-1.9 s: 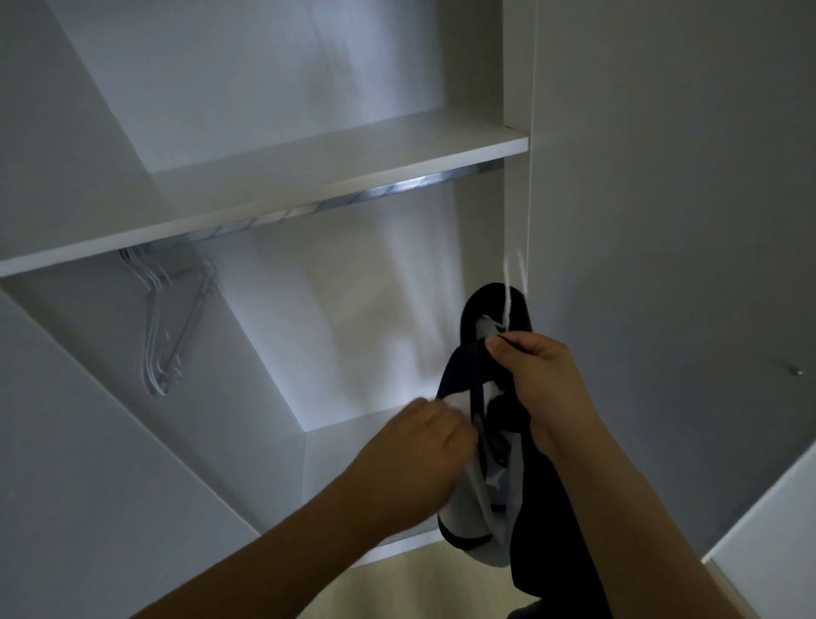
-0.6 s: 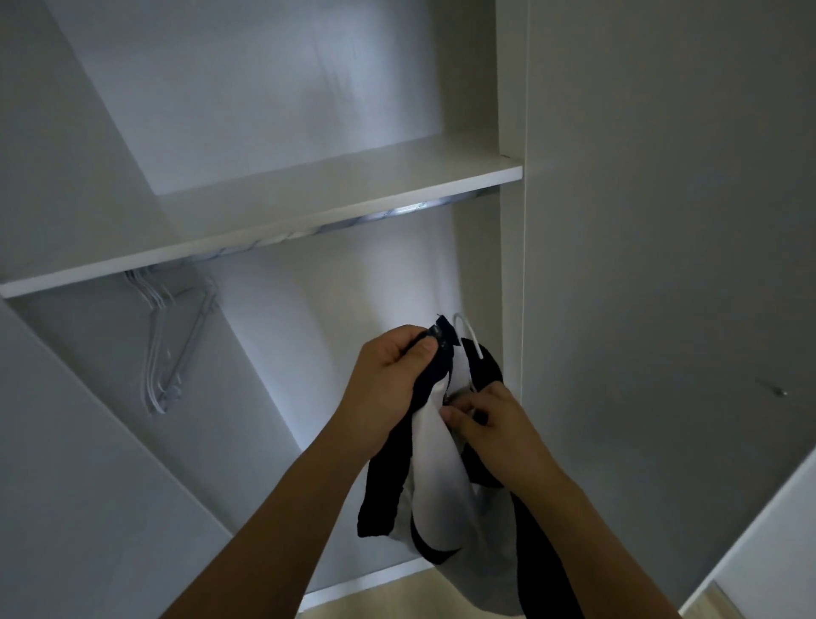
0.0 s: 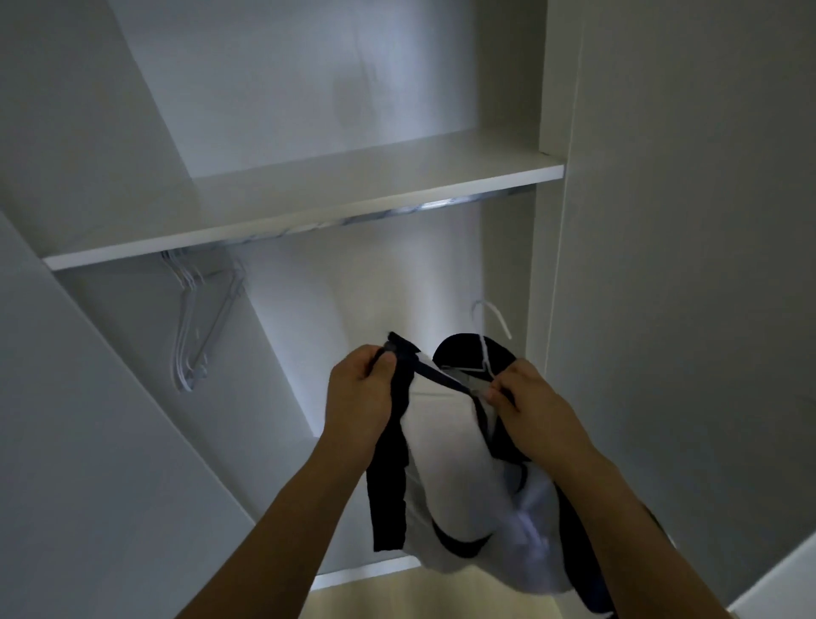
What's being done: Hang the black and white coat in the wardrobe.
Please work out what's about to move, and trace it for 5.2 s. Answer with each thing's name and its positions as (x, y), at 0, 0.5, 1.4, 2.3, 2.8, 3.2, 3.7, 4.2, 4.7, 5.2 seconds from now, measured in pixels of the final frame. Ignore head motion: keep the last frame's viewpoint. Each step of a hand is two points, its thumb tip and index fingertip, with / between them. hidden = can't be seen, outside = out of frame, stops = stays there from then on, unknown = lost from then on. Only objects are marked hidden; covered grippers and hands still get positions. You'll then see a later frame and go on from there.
black and white coat: (472, 479) (492, 472) (515, 449) (482, 456) (472, 451) (468, 444) (493, 439) (476, 443) (489, 453) (523, 444)
white hanger: (486, 357) (474, 325) (542, 288) (441, 328) (472, 306) (447, 308) (480, 308) (460, 306) (408, 289) (448, 296)
left hand: (387, 357)/(400, 370) (457, 375)/(443, 386) (436, 417)/(405, 443) (430, 377)/(410, 405) (436, 410)/(406, 440) (421, 340)/(412, 303) (433, 326)/(446, 306) (438, 316)/(427, 334) (487, 349)/(470, 329) (433, 299)/(441, 297)
right hand: (486, 388)/(493, 404) (478, 360)/(476, 372) (518, 308)/(516, 323) (450, 371)/(466, 382) (495, 318)/(490, 330) (457, 297)/(466, 319) (499, 335)/(488, 304) (529, 347)/(544, 376) (529, 355)/(504, 363) (539, 343)/(552, 358)

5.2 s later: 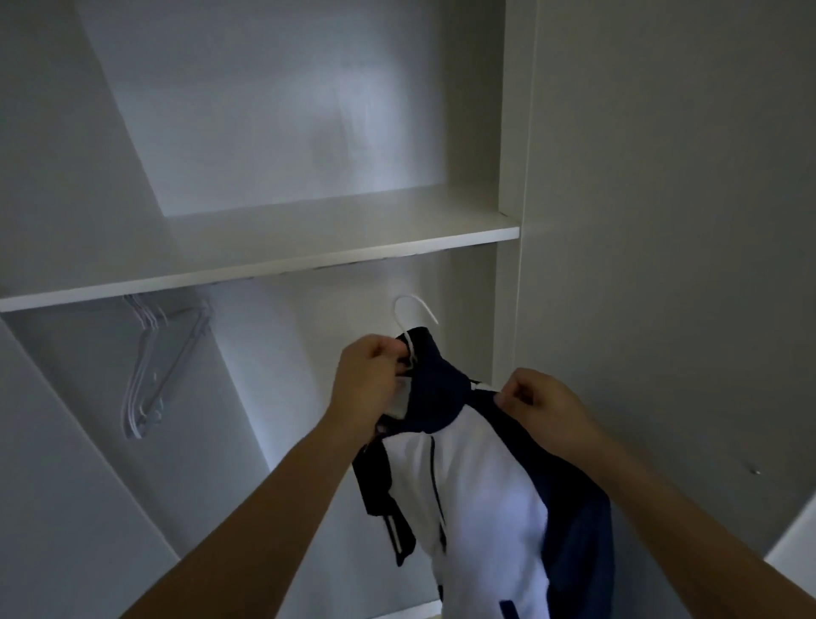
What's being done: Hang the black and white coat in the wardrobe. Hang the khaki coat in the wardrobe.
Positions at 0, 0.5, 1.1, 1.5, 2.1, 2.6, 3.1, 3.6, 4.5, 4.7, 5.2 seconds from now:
black and white coat: (478, 498) (441, 478) (367, 484) (343, 473) (347, 340) (348, 434) (343, 385) stops
white hanger: (409, 347) (373, 338) (329, 332) (307, 319) hidden hidden hidden hidden hidden hidden hidden
left hand: (395, 350)/(403, 349) (368, 309)/(384, 318) (229, 440)/(219, 454) (238, 430)/(235, 430) (301, 350)/(296, 351) (309, 338)/(309, 346) (439, 375)/(439, 369) unknown
right hand: (496, 394)/(507, 409) (513, 376)/(528, 394) (375, 342)/(385, 352) (338, 346)/(345, 341) (337, 294)/(332, 301) (366, 325)/(374, 312) (513, 431)/(528, 409) unknown

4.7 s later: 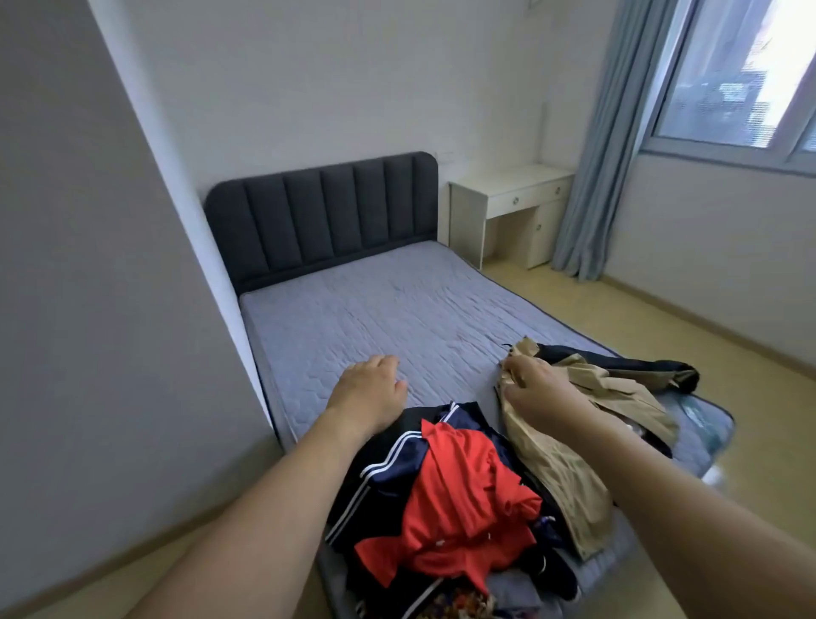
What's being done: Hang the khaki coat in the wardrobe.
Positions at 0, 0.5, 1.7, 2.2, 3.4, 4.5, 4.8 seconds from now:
khaki and black coat: (593, 428) (593, 428) (548, 418) (561, 398) (611, 243) outside outside
left hand: (399, 377)/(392, 357) (522, 328)/(512, 332) (516, 398)/(517, 405) (539, 376)/(538, 368) (550, 228)/(562, 229) unknown
right hand: (510, 387)/(505, 365) (611, 310)/(601, 303) (543, 353)/(542, 355) (540, 335)/(538, 337) (585, 121)/(575, 123) outside unknown

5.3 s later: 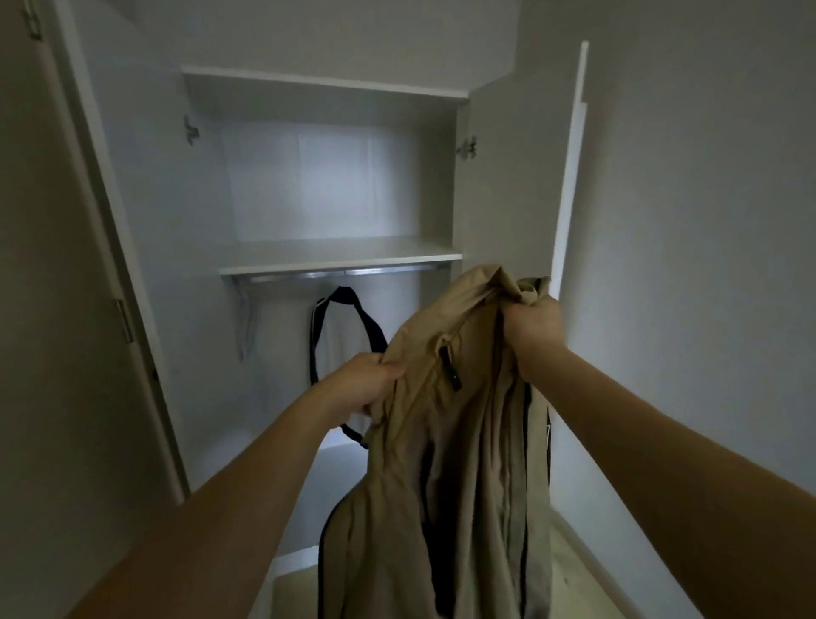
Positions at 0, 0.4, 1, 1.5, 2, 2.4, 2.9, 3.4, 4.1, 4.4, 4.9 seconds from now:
khaki and black coat: (446, 453) (378, 360) (321, 326) (309, 330) (330, 339) (366, 367) (389, 359) (383, 343) (394, 325) (409, 327) (398, 323)
white hanger: hidden hidden hidden hidden (275, 307) (330, 294) (360, 283) (367, 282) (382, 264) (391, 262) (395, 270)
left hand: (410, 360)/(410, 376) (310, 346)/(314, 353) (265, 315)/(262, 319) (255, 319)/(254, 323) (265, 316)/(270, 324) (318, 315)/(314, 327) (340, 299)/(338, 314) (350, 296)/(352, 310) (314, 292)/(332, 298) (378, 329)/(372, 334) (356, 260)/(348, 269)
right hand: (512, 302)/(504, 307) (386, 280)/(381, 285) (322, 289)/(322, 289) (318, 299)/(314, 300) (337, 295)/(338, 295) (367, 298)/(368, 300) (389, 289)/(390, 292) (371, 270)/(369, 272) (380, 250)/(382, 257) (390, 248)/(393, 258) (399, 259)/(404, 271)

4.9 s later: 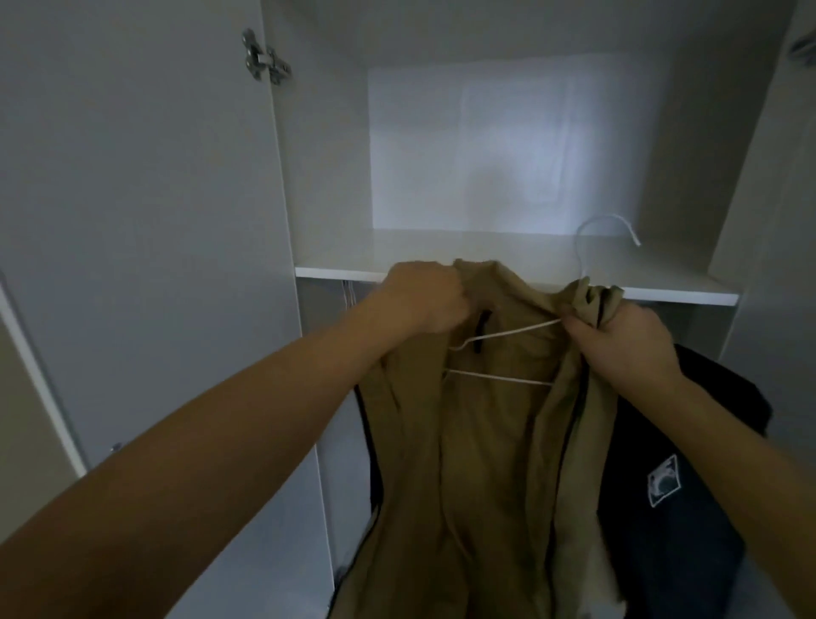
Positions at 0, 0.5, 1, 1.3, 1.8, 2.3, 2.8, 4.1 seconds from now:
khaki and black coat: (529, 453) (506, 436) (496, 439) (526, 423) (538, 455) (532, 538) (568, 574) (552, 576)
white hanger: (548, 325) (545, 233) (525, 226) (588, 225) (640, 242) (660, 375) (650, 429) (621, 446)
left hand: (465, 293)/(446, 309) (529, 207)/(537, 208) (487, 192)/(504, 187) (475, 230)/(473, 229) (440, 462)/(440, 449) (489, 395)/(496, 388) (461, 517)/(483, 511) (518, 473)/(532, 458)
right hand: (564, 305)/(571, 331) (473, 345)/(516, 282) (460, 338)/(535, 285) (554, 291)/(571, 286) (590, 308)/(613, 308) (578, 467)/(604, 397) (611, 473)/(608, 464) (585, 500)/(584, 514)

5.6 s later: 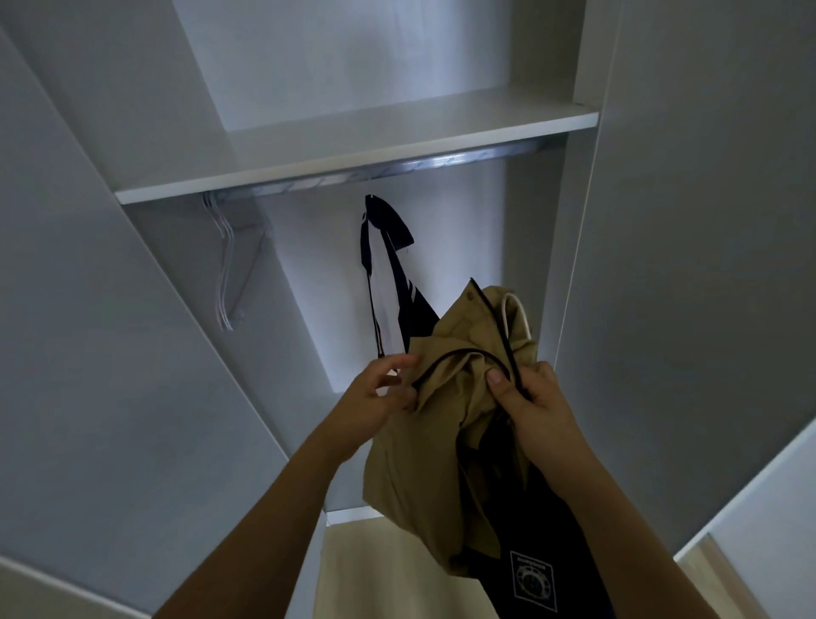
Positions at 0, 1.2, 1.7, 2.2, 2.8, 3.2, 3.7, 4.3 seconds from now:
khaki and black coat: (472, 453) (489, 463) (490, 449) (520, 480) (510, 473) (503, 487) (509, 485) (515, 490)
white hanger: (507, 319) (529, 347) (517, 349) (580, 350) (527, 341) (529, 356) (531, 353) (522, 348)
left hand: (412, 385)/(421, 360) (466, 304)/(447, 327) (510, 316)/(475, 341) (492, 375)/(490, 383) (417, 367)/(435, 349) (438, 380)/(446, 363) (462, 380)/(478, 364) (473, 397)/(487, 385)
right hand: (495, 369)/(482, 363) (498, 399)/(497, 405) (489, 413)/(499, 414) (525, 402)/(534, 360) (524, 392)/(511, 400) (526, 402)/(514, 392) (518, 404)/(519, 414) (509, 414)/(514, 435)

